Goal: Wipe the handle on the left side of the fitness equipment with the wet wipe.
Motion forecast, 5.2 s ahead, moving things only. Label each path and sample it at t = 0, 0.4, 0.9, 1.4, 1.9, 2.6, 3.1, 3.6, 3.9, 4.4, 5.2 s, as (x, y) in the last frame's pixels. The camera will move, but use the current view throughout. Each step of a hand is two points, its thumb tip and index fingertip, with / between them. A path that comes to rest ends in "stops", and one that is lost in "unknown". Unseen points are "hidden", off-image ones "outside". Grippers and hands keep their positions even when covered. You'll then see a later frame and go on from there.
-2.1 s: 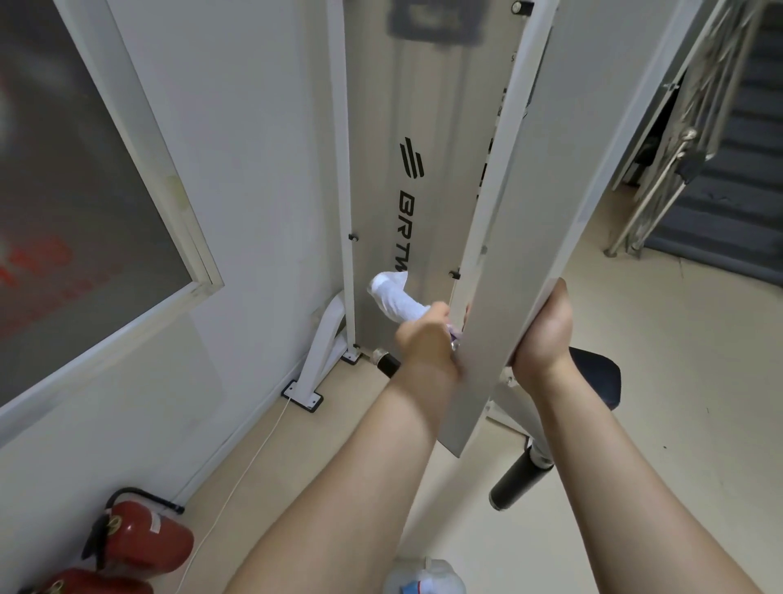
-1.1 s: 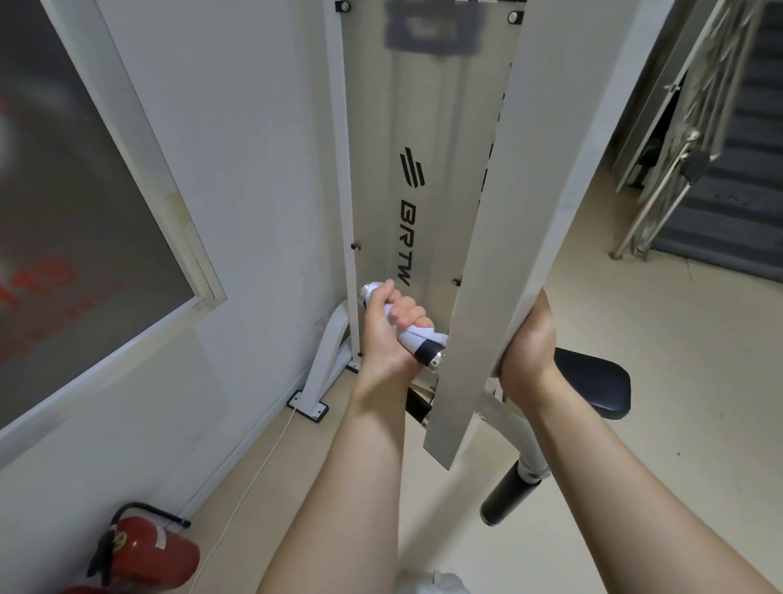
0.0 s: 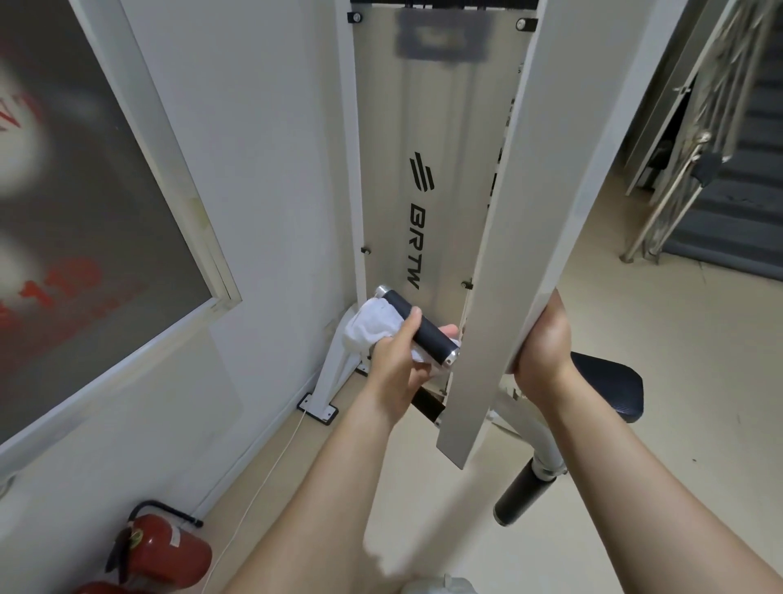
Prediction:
white wet wipe: (373, 326) (357, 340) (402, 304) (398, 293) (422, 310) (432, 347) (431, 357) (396, 309) (435, 354) (435, 364) (429, 313)
left hand: (423, 312)/(443, 331) (396, 349)/(407, 363) (396, 304)/(381, 281) (400, 287)/(400, 281) (417, 316)/(421, 327) (432, 338)/(438, 357) (422, 340)/(430, 353) (385, 296)/(387, 303) (416, 348)/(432, 353) (438, 345)/(449, 340) (417, 309)/(426, 307)
right hand: (526, 283)/(487, 297) (517, 278)/(479, 294) (408, 303)/(409, 296) (479, 283)/(455, 293) (510, 290)/(480, 294) (511, 292)/(479, 294) (511, 292)/(477, 298) (513, 289)/(479, 292) (516, 286)/(485, 292) (513, 293)/(481, 299) (462, 306)/(454, 319)

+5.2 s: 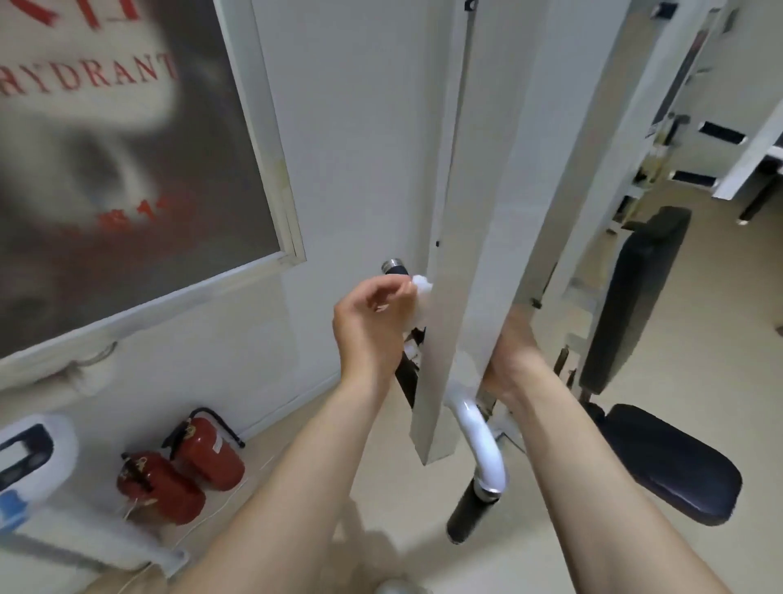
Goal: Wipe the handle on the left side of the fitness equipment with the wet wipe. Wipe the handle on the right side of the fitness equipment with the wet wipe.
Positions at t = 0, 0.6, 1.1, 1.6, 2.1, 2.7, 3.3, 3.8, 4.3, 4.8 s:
white wet wipe: (420, 294) (449, 297) (440, 313) (450, 318) (459, 308) (626, 371) outside outside outside outside
left hand: (410, 288)/(417, 286) (450, 264)/(489, 285) (459, 259)/(419, 277) (451, 269)/(403, 288) (487, 255)/(419, 276) (649, 382)/(619, 371) outside outside outside outside
right hand: (453, 295)/(439, 305) (443, 303)/(439, 302) (444, 317)/(437, 321) (456, 320)/(455, 337) (469, 312)/(468, 320) (630, 371)/(636, 369) outside outside outside outside

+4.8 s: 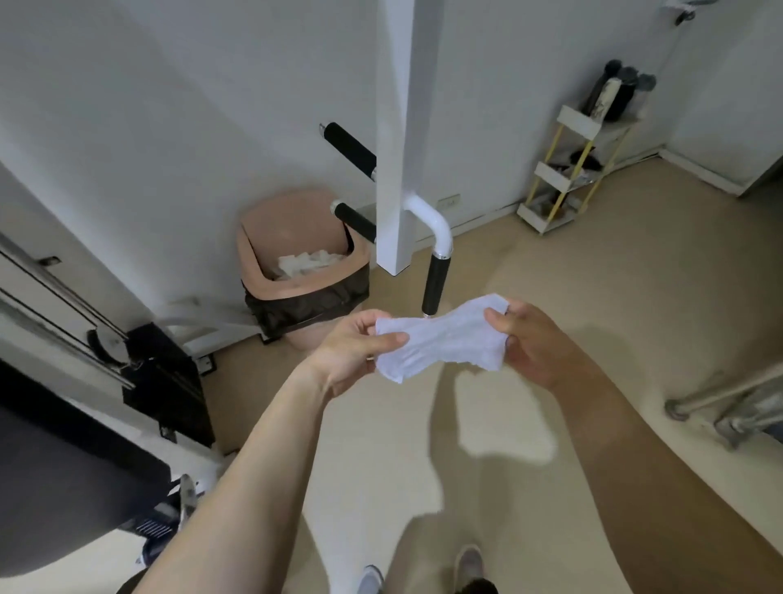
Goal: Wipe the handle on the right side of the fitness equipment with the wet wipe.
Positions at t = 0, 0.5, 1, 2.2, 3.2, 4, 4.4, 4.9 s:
white wet wipe: (443, 339) (453, 267) (442, 275) (448, 274) (438, 282) (449, 256) (440, 281) (437, 284)
left hand: (408, 342)/(396, 336) (414, 278)/(419, 277) (422, 255)/(419, 243) (441, 287)/(461, 268) (445, 219)/(433, 237) (449, 215)/(437, 235) stops
right hand: (482, 311)/(464, 314) (484, 245)/(481, 238) (425, 242)/(425, 237) (462, 296)/(428, 261) (419, 293)/(436, 287) (420, 259)/(428, 249) (424, 294)/(438, 283) (419, 295)/(434, 287)

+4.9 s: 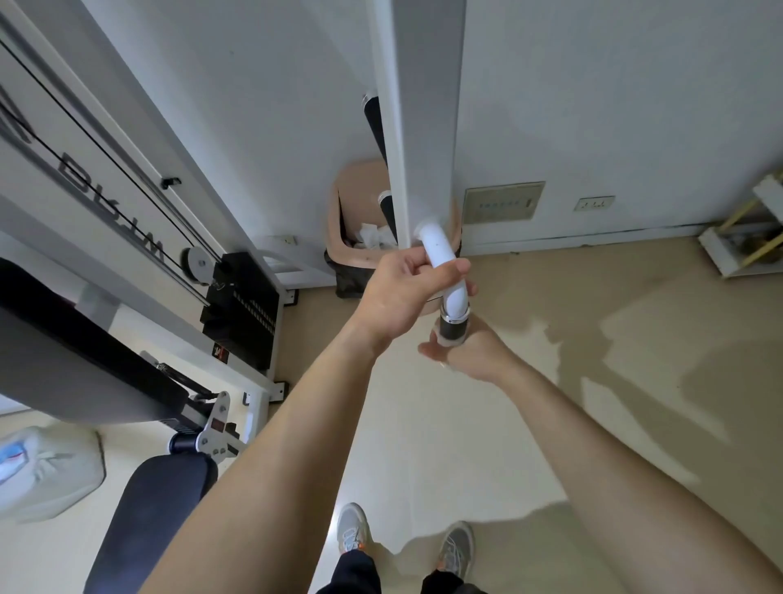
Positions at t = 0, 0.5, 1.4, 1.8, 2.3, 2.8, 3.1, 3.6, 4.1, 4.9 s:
white wet wipe: (450, 342) (453, 323) (319, 365) (265, 334) (291, 283) (275, 267) (280, 227) (311, 251) (314, 254) (378, 255)
left hand: (461, 268)/(455, 281) (463, 268)/(458, 282) (329, 395)/(312, 377) (241, 332)/(247, 330) (264, 269)/(268, 271) (275, 234)/(260, 240) (306, 197)/(295, 201) (314, 195)/(306, 202) (331, 221)/(325, 223) (403, 182)/(385, 186)
right hand: (421, 347)/(443, 345) (421, 325)/(438, 326) (319, 329)/(304, 351) (275, 341)/(265, 327) (310, 276)/(296, 277) (280, 274)/(305, 238) (303, 292)/(317, 278) (324, 297)/(320, 283) (296, 261)/(343, 256) (361, 268)/(361, 272)

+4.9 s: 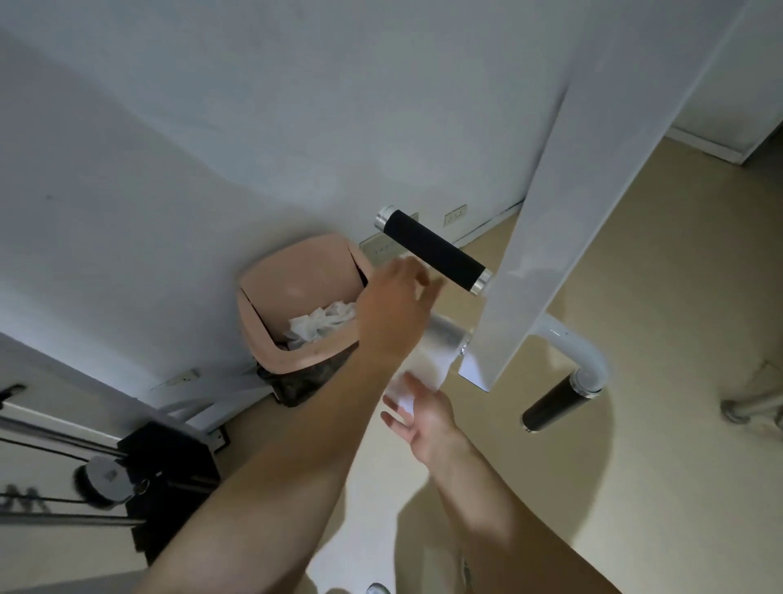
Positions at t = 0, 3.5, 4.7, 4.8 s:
white wet wipe: (431, 355) (433, 342) (420, 317) (444, 330)
left hand: (443, 276)/(420, 285) (432, 302)/(441, 304) (412, 279)/(406, 298) (435, 291)/(426, 310)
right hand: (401, 376)/(397, 378) (532, 308)/(537, 319) (556, 283)/(529, 300) (557, 283)/(530, 301)

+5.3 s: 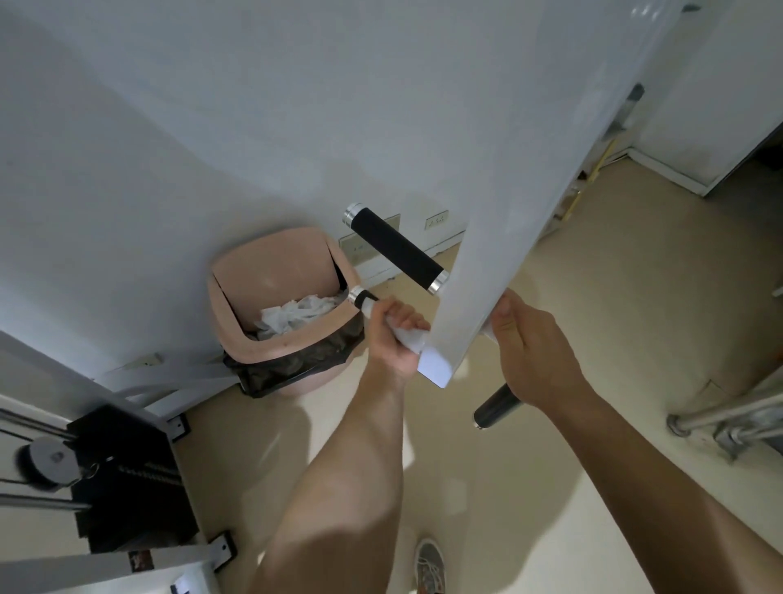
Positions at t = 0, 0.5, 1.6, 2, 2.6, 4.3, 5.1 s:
white wet wipe: (409, 336) (395, 335) (411, 333) (393, 311) (396, 315) (387, 245) (395, 243)
left hand: (400, 298)/(393, 316) (389, 294)/(381, 316) (413, 299)/(401, 316) (391, 277)/(382, 288) (394, 279)/(383, 296) (339, 199)/(357, 206) (379, 242)/(365, 247)
right hand: (504, 294)/(480, 307) (501, 298)/(475, 307) (510, 290)/(484, 298) (510, 285)/(488, 301) (510, 285)/(491, 303) (391, 228)/(394, 221) (392, 218)/(389, 221)

